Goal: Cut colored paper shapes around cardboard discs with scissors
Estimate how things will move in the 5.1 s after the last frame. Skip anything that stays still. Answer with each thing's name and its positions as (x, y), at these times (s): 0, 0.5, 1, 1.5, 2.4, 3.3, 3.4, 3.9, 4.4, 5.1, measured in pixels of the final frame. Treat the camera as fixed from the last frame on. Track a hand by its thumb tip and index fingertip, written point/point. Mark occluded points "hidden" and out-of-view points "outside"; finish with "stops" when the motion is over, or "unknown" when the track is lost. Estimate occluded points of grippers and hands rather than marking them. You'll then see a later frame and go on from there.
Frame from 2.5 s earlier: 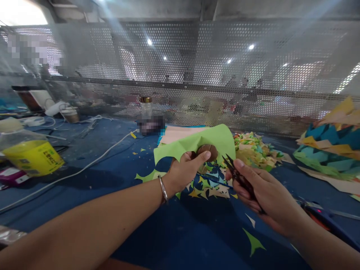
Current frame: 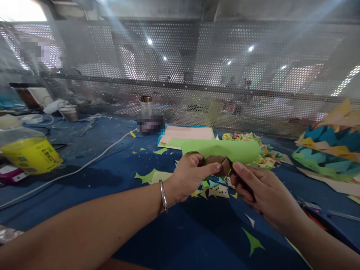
green paper sheet: (214, 149) (217, 149) (224, 150) (225, 152) (223, 156) (218, 155) (219, 154) (216, 147) (218, 150) (222, 155)
small dark scissors: (235, 173) (236, 172) (235, 171) (233, 171) (230, 175) (237, 167) (243, 166) (235, 166) (234, 173) (233, 175)
brown cardboard disc: (218, 166) (219, 166) (217, 165) (217, 168) (216, 172) (216, 173) (220, 170) (212, 160) (220, 171) (219, 170)
left hand: (227, 167)/(223, 166) (228, 167)/(208, 169) (227, 165)/(222, 160) (227, 169)/(224, 163) (226, 180)/(227, 166) (226, 179)/(224, 170) (231, 176)/(226, 166) (225, 161)/(221, 158) (232, 176)/(231, 171) (234, 184)/(228, 176)
right hand: (231, 163)/(231, 186) (232, 160)/(233, 185) (230, 162)/(233, 186) (230, 164)/(235, 189) (226, 168)/(235, 193) (223, 174)/(226, 177) (228, 171)/(229, 174) (235, 163)/(231, 179) (231, 164)/(235, 187) (231, 167)/(238, 191)

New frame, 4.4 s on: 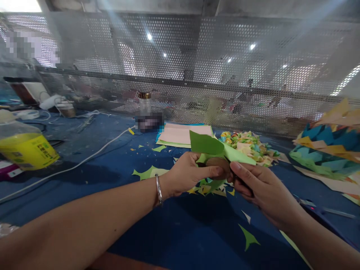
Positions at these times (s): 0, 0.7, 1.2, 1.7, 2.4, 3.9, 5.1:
green paper sheet: (217, 148) (220, 152) (224, 154) (227, 158) (223, 160) (213, 147) (225, 157)
brown cardboard disc: (218, 168) (217, 167) (216, 168) (215, 171) (212, 175) (215, 163) (219, 171)
left hand: (230, 173)/(228, 168) (231, 181)/(225, 174) (226, 177)/(222, 179) (222, 182)/(222, 181) (217, 187)/(220, 185) (225, 165)/(219, 166) (227, 179)/(226, 176)
right hand: (229, 161)/(233, 185) (229, 164)/(235, 188) (228, 165)/(235, 189) (226, 170)/(239, 191) (223, 175)/(242, 193) (224, 170)/(229, 179) (229, 168)/(235, 188)

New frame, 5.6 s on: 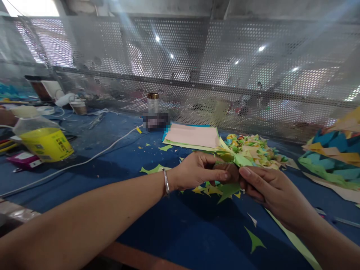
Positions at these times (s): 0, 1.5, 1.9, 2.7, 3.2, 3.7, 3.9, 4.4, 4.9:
green paper sheet: (236, 160) (239, 185) (228, 180) (222, 196) stops
small dark scissors: (241, 176) (244, 168) (246, 164) (242, 171) (241, 173) (241, 162) (239, 166) (238, 166) (246, 159)
brown cardboard disc: (227, 173) (226, 170) (212, 142) (228, 173) (227, 174) (225, 168) (226, 167) (227, 169) (235, 190)
left hand: (233, 179)/(229, 183) (241, 187)/(229, 177) (222, 147)/(220, 144) (238, 181)/(234, 181) (233, 182)/(232, 180) (234, 175)/(229, 171) (236, 172)/(228, 168) (238, 175)/(228, 170) (245, 196)/(228, 194)
right hand: (238, 169)/(243, 190) (236, 171)/(233, 178) (235, 168)/(234, 176) (237, 169)/(242, 189) (234, 171)/(241, 190) (241, 165)/(244, 183) (239, 167)/(245, 186) (239, 168)/(241, 187) (245, 161)/(243, 176)

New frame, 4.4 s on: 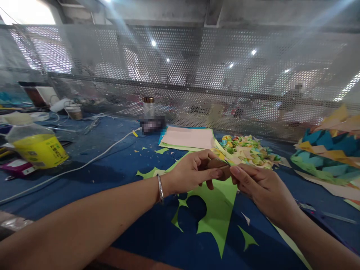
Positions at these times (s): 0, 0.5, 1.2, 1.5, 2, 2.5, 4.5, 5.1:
green paper sheet: (214, 197) (214, 197) (214, 197) (209, 180) (210, 169) (187, 149) (184, 155) (185, 141)
small dark scissors: (230, 167) (237, 160) (228, 173) (224, 191) (226, 193) (232, 180) (236, 171) (235, 171)
brown cardboard disc: (219, 170) (227, 190) (225, 206) (225, 206) (230, 213) (227, 209) stops
left hand: (229, 175)/(220, 171) (237, 196)/(221, 194) (192, 161)/(192, 161) (190, 171)/(180, 162) (189, 153)/(183, 150) (164, 140)/(170, 127) (168, 143)/(167, 137) (171, 135)/(169, 135)
right hand: (230, 169)/(234, 187) (235, 161)/(236, 176) (218, 176)/(233, 188) (216, 202)/(224, 198) (220, 201)/(232, 204) (224, 183)/(228, 187) (223, 172)/(227, 178) (220, 173)/(226, 179)

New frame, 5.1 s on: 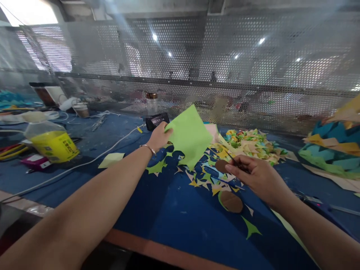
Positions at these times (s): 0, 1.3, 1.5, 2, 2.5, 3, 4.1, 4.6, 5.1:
green paper sheet: (188, 135) (206, 123) (199, 130) (205, 146) (205, 152) (208, 152) (204, 148) (203, 148) (202, 150)
small dark scissors: (238, 164) (246, 157) (239, 159) (235, 161) (235, 162) (238, 162) (234, 166) (234, 166) (239, 164)
brown cardboard disc: (222, 167) (227, 159) (222, 162) (220, 164) (220, 169) (220, 169) (222, 161) (221, 160) (217, 163)
left hand: (174, 130)/(172, 130) (230, 156)/(234, 157) (225, 152)/(230, 155) (217, 147)/(224, 150) (222, 169)/(216, 171) (232, 170)/(227, 169) (227, 158)/(226, 157) (226, 156)/(222, 156) (222, 161)/(214, 160)
right hand: (223, 166)/(230, 172) (228, 158)/(234, 164) (223, 162)/(230, 168) (221, 166)/(228, 171) (220, 169)/(227, 175) (222, 168)/(230, 174) (231, 155)/(242, 175) (230, 155)/(238, 175) (223, 162)/(231, 171)

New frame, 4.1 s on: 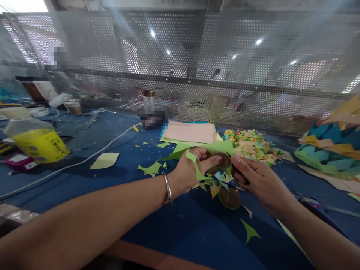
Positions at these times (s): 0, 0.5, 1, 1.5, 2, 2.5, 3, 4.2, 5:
green paper sheet: (202, 149) (202, 149) (200, 151) (199, 148) (198, 150) (198, 149) (200, 148) (196, 146) (194, 147)
brown cardboard disc: (221, 162) (220, 162) (216, 164) (215, 156) (219, 162) stops
left hand: (226, 159)/(225, 159) (225, 157)/(221, 157) (222, 162)/(213, 161) (220, 152)/(215, 155) (226, 159)/(220, 160) (224, 159)/(222, 158) (224, 158)/(217, 160) (226, 161)/(216, 164) (227, 159)/(215, 165)
right hand: (231, 156)/(242, 177) (230, 157)/(237, 177) (223, 163)/(230, 172) (230, 156)/(238, 176) (230, 158)/(238, 177) (228, 158)/(235, 179) (228, 159)/(232, 180) stops

